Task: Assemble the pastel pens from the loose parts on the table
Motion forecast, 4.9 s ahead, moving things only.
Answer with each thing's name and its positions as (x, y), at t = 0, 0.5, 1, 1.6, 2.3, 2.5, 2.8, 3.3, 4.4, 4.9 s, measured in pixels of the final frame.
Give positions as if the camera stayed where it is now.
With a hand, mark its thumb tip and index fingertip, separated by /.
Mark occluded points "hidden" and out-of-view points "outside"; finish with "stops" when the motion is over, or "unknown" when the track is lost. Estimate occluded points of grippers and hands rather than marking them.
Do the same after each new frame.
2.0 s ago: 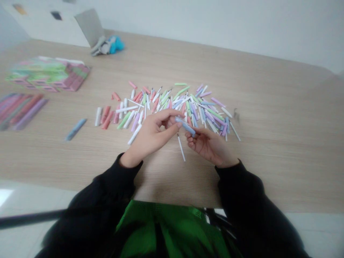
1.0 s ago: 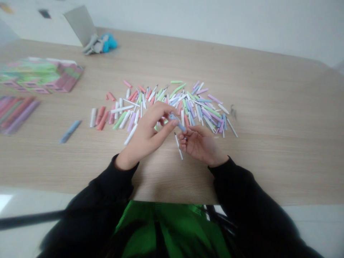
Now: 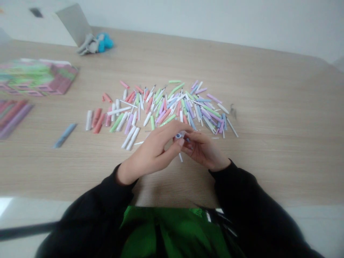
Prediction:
blue pen barrel: (182, 137) (180, 141) (176, 125) (165, 146) (151, 144) (118, 135) (124, 161) (155, 181) (159, 176) (156, 169)
left hand: (184, 141)/(197, 135) (185, 143)/(190, 148) (179, 128)/(185, 128) (168, 151)/(173, 151) (153, 144)/(158, 144) (115, 130)/(125, 130) (132, 162)/(138, 164) (154, 182)/(162, 177) (162, 173)/(169, 174) (159, 169)/(161, 173)
right hand: (184, 134)/(184, 136) (182, 135)/(184, 136) (196, 131)/(188, 130) (174, 147)/(181, 151) (182, 150)/(182, 150) stops

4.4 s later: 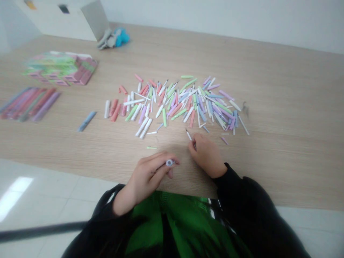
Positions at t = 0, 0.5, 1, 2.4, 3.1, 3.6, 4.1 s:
blue pen barrel: (169, 163) (167, 157) (55, 123) (82, 119) stops
pink pen barrel: (124, 109) (124, 109) (124, 109) (124, 109) (119, 86) (268, 136) (270, 139)
left hand: (173, 161)/(179, 163) (170, 157)/(172, 162) (71, 120)/(65, 136) (79, 115)/(74, 114) (59, 111)/(69, 115) (95, 115)/(98, 123) (120, 126)/(120, 133)
right hand: (192, 142)/(192, 144) (193, 142)/(192, 144) (199, 135)/(197, 135) (124, 102)/(129, 104) (123, 95)/(133, 98) (262, 134)/(267, 146) (265, 138)/(268, 140)

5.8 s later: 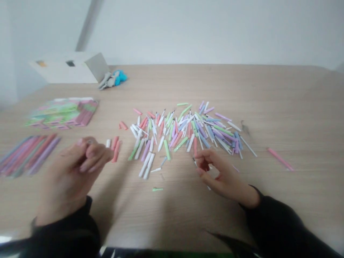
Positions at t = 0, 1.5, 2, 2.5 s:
right hand: (198, 169)/(195, 159) (188, 176)/(200, 187) (198, 157)/(200, 138) (195, 155)/(197, 138)

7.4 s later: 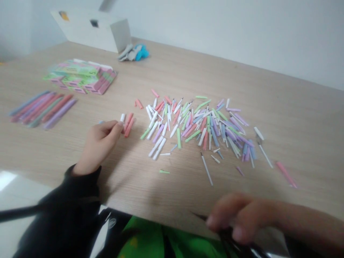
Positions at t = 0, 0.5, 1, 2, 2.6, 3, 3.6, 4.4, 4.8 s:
pile of pastel pen parts: (199, 125) (198, 123) (199, 123) (198, 123) (198, 122) (197, 121) (190, 115) (184, 118) (181, 117)
left hand: (122, 126)/(122, 137) (125, 128)/(124, 139) (126, 129)/(124, 139) (127, 130)/(124, 140) (126, 131)/(123, 140) (128, 130)/(126, 141) (130, 130)/(126, 143) (130, 131)/(127, 143) (132, 133)/(125, 145)

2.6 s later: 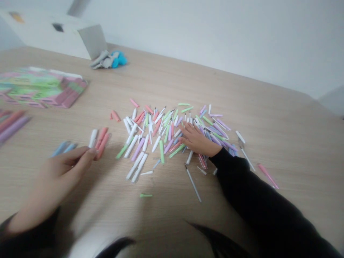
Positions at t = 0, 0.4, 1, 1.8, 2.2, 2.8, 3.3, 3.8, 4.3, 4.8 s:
left hand: (94, 154)/(92, 164) (96, 152)/(96, 164) (99, 152)/(95, 168) (100, 152)/(97, 167) (103, 154)/(95, 169) (104, 154)/(100, 168) stops
right hand: (178, 138)/(178, 125) (179, 141)/(176, 129) (126, 149)/(124, 129) (146, 137)/(132, 137) (140, 139)/(133, 140) (161, 111)/(154, 110) (157, 115)/(153, 118) (153, 114)/(148, 115) (155, 102)/(153, 102) (154, 104)/(151, 103)

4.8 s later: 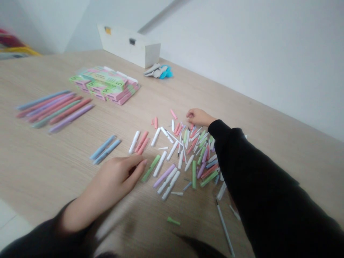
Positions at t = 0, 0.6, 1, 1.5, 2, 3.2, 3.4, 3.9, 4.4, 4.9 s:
purple pen barrel: (164, 176) (164, 176) (164, 176) (164, 176) (164, 176) (169, 172) (168, 167) (206, 202) (224, 246) (229, 243)
small purple pen clip: hidden (181, 120) (197, 185) (239, 247) (237, 253) (209, 245) (212, 243) (255, 234) (242, 234) (244, 225)
left hand: (146, 163)/(139, 175) (147, 160)/(138, 175) (174, 174)/(160, 203) (228, 229)/outside (241, 244)/outside (169, 173)/(159, 176) (168, 170)/(163, 169) (201, 210)/(201, 195) (220, 245)/(222, 237) (230, 241)/(228, 239)
right hand: (190, 120)/(186, 118) (183, 120)/(184, 124) (202, 181)/(202, 190) (256, 253)/(248, 256) outside/(235, 245) (216, 244)/outside (217, 248)/outside (265, 242)/(258, 244) (248, 237)/(241, 238) (249, 234)/(242, 218)

